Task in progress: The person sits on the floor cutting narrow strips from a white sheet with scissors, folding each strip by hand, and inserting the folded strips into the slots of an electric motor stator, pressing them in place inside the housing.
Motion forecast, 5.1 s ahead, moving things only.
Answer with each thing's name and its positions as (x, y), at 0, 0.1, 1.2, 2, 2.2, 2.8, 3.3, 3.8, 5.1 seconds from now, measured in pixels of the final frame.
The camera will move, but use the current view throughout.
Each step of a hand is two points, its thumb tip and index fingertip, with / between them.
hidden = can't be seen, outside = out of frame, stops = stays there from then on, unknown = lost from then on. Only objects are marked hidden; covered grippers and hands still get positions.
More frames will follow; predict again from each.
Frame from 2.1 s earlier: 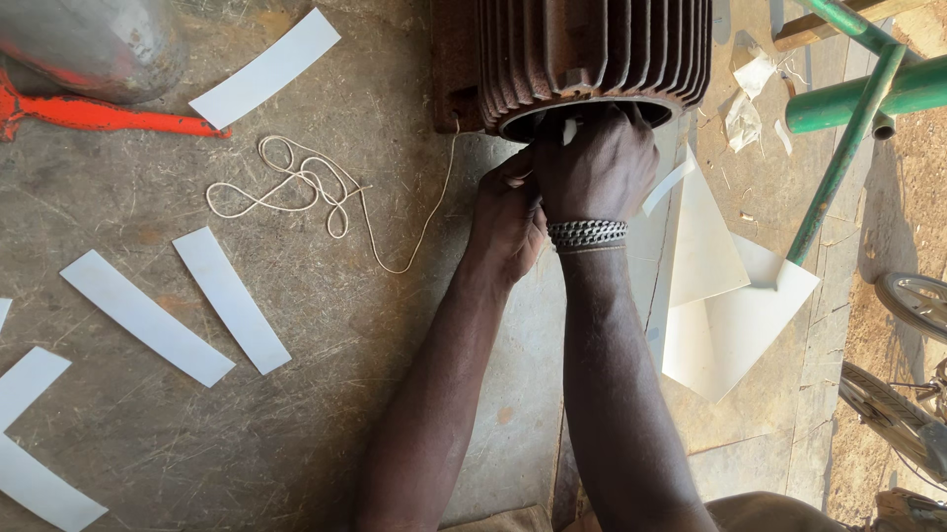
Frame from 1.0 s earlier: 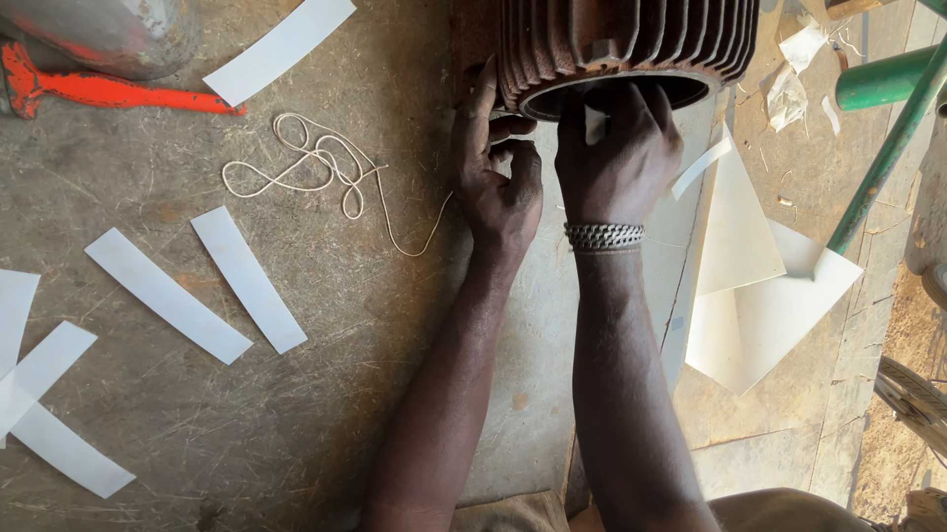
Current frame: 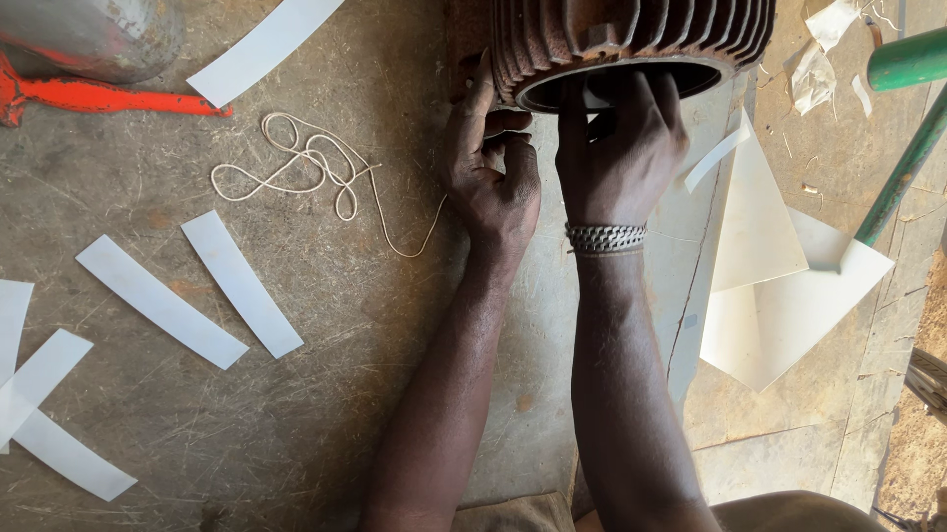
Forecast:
folded white insulation strip: (595, 98) (595, 87) (598, 78) (596, 65) (595, 63) hidden hidden hidden hidden
left hand: (514, 140)/(490, 71) (515, 141)/(489, 69) (521, 142)/(493, 77) (519, 140)/(490, 75) (517, 143)/(488, 73) (515, 142)/(489, 76) (514, 150)/(488, 81) (551, 150)/(481, 60) (271, 321)/(190, 247)
right hand: (572, 84)/(595, 91) (576, 105)/(596, 101) (581, 129)/(601, 91) (528, 150)/(584, 84) (525, 149)/(586, 79) (532, 155)/(588, 85) (564, 230)/(583, 180) (582, 241)/(609, 189) (586, 260)/(616, 210)

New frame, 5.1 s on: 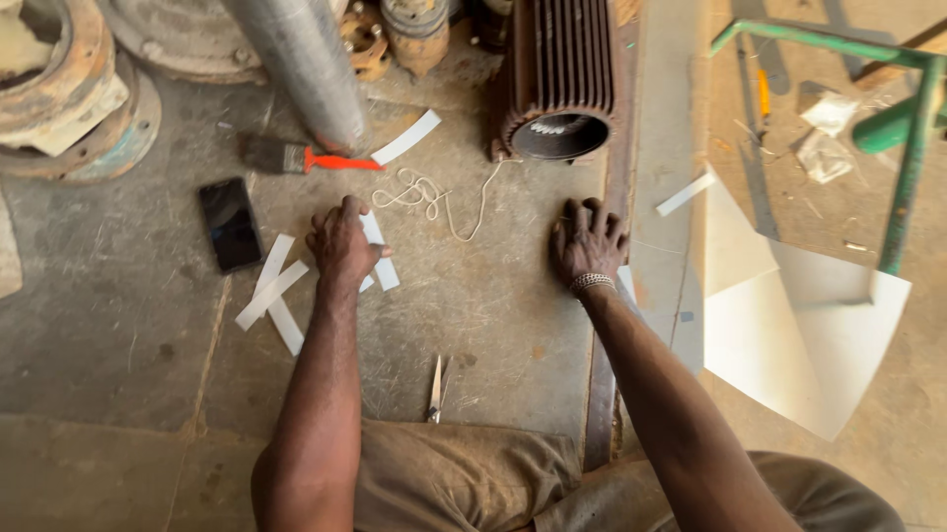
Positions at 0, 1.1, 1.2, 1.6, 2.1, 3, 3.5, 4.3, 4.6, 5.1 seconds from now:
white insulation strip: (379, 251) (390, 243) (428, 247) (571, 301) (625, 308) (624, 316) (620, 324) (624, 313) (618, 327) (612, 340)
left hand: (388, 253)/(362, 208) (409, 245)/(396, 245) (448, 259)/(441, 254) (530, 302)/(529, 294) (563, 316)/(563, 317) (558, 324)/(563, 322) stops
right hand: (553, 223)/(569, 197) (559, 365)/(557, 321) (548, 356)/(555, 301) (597, 302)/(596, 302) (585, 305)/(581, 320) (577, 325)/(569, 331) (570, 327)/(570, 328) (582, 312)/(573, 334) (572, 317)/(572, 339) (564, 319)/(568, 342)

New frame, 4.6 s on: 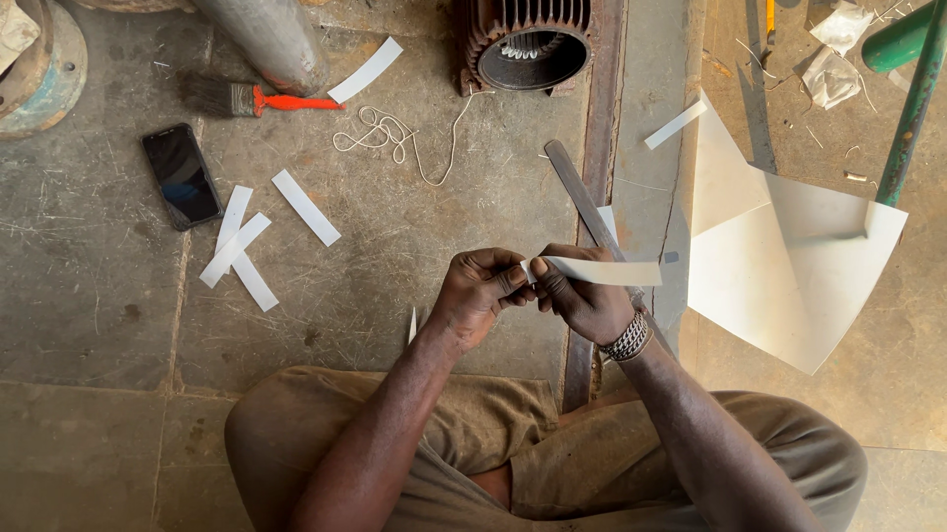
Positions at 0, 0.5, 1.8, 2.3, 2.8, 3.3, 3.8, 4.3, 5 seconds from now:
white insulation strip: (592, 270) (585, 284) (596, 272) (589, 267) (583, 267) (583, 267) (579, 239) (551, 240) (540, 260)
left hand: (522, 270)/(527, 268) (525, 270)/(527, 272) (524, 260)/(529, 283) (514, 262)/(529, 281) (518, 263)/(526, 282) (521, 266)/(535, 282) (517, 262)/(537, 275) (530, 257)/(523, 216) (487, 258)/(486, 253)
right hand: (535, 262)/(538, 285) (527, 264)/(534, 288) (546, 261)/(533, 287) (546, 264)/(530, 282) (543, 262)/(527, 278) (541, 263)/(525, 278) (559, 247)/(541, 260) (533, 274)/(537, 273) (562, 273)/(567, 273)

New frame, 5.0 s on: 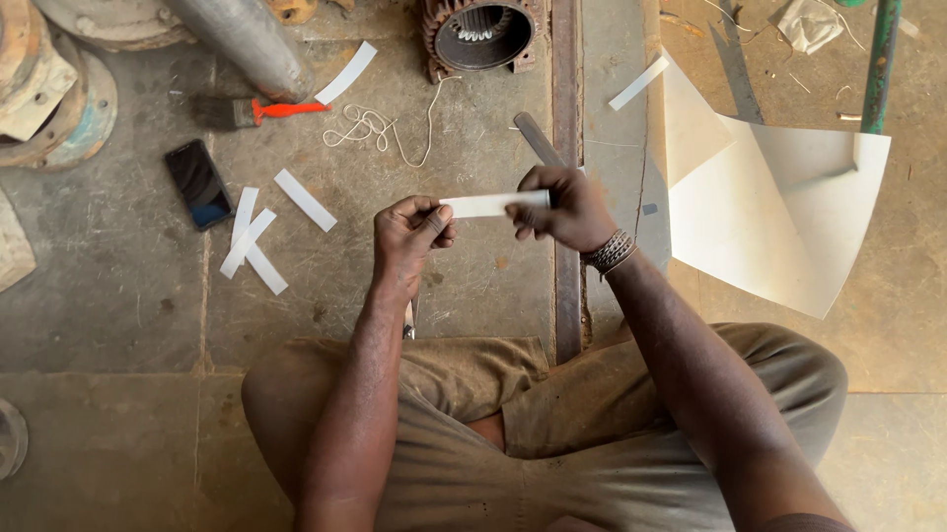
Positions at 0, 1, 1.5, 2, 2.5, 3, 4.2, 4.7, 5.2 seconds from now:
white insulation strip: (494, 204) (555, 193) (556, 191) (564, 186) (536, 188) (539, 183) (540, 194) (535, 211) (536, 205)
right hand: (512, 210)/(517, 211) (503, 199)/(511, 219) (504, 201)/(514, 222) (511, 186)/(517, 207) (497, 195)/(496, 211) (496, 201)/(494, 210) (491, 197)/(491, 217) (477, 202)/(485, 224) (482, 197)/(487, 220)

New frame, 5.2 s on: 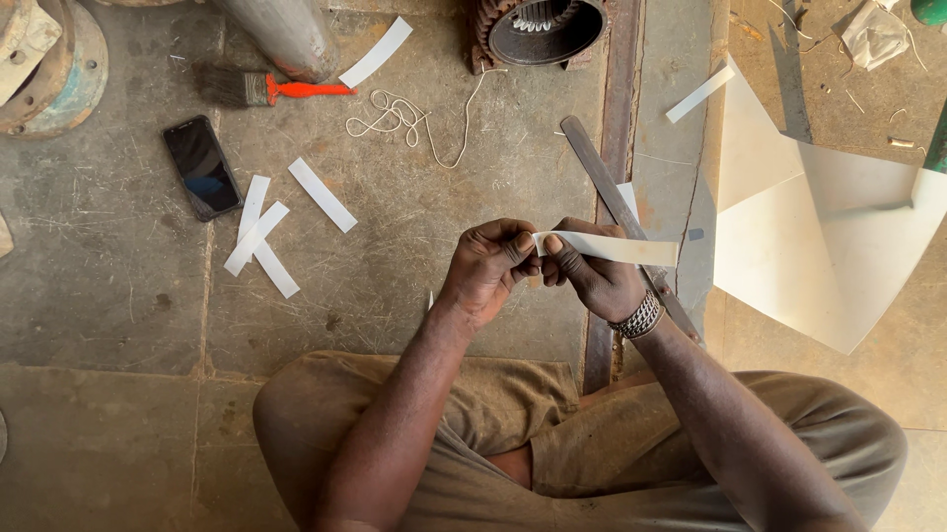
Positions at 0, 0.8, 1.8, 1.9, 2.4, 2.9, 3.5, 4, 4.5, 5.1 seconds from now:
white insulation strip: (607, 248) (611, 241) (603, 241) (604, 240) (605, 239) (600, 244) (490, 216) stops
long flat metal file: (630, 226) (630, 226) (630, 226) (630, 226) (630, 226) (630, 226) (630, 226) (626, 217) (648, 228) (663, 262)
left hand: (529, 238)/(534, 235) (534, 235)/(543, 257) (531, 236)/(535, 261) (534, 239)/(539, 261) (539, 241)/(541, 262) (543, 246)/(534, 266) (496, 235)/(483, 227) (555, 295)/(524, 238) (560, 292)/(528, 235) (552, 288)/(527, 237)
right hand: (550, 238)/(548, 260) (558, 238)/(547, 257) (556, 245)/(541, 262) (559, 242)/(543, 259) (562, 238)/(547, 259) (561, 239)/(544, 259) (520, 240)/(537, 231) (597, 182)/(606, 162) (600, 172)/(601, 150) (545, 229)/(549, 220)

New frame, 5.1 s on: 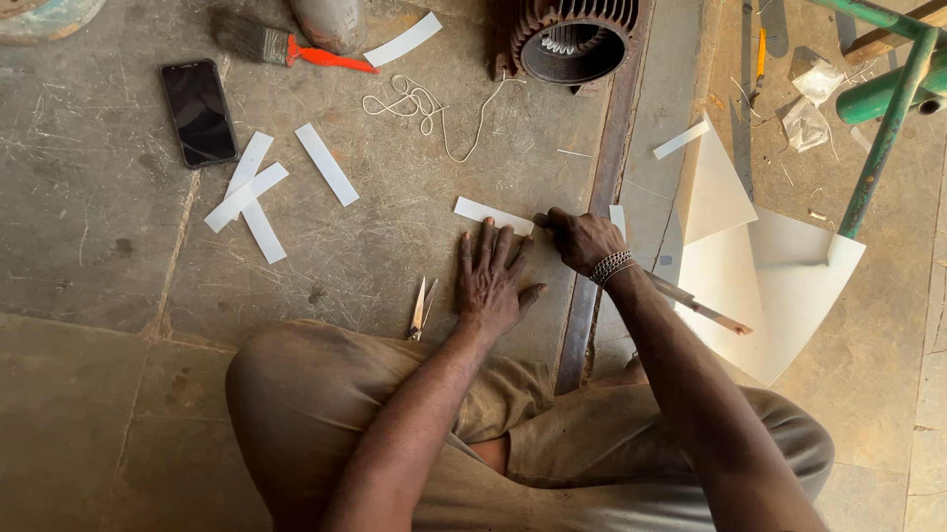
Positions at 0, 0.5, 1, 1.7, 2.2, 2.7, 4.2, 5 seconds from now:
long flat metal file: (644, 276) (637, 267) (638, 264) (635, 270) (644, 249) (650, 244) (672, 288) (656, 254)
right hand: (548, 230)/(550, 223) (538, 233)/(535, 230) (542, 230)/(538, 228) (544, 225)/(548, 224) (545, 215)/(547, 210) (545, 224)/(550, 219) (591, 221)/(597, 215) (545, 229)/(545, 221)

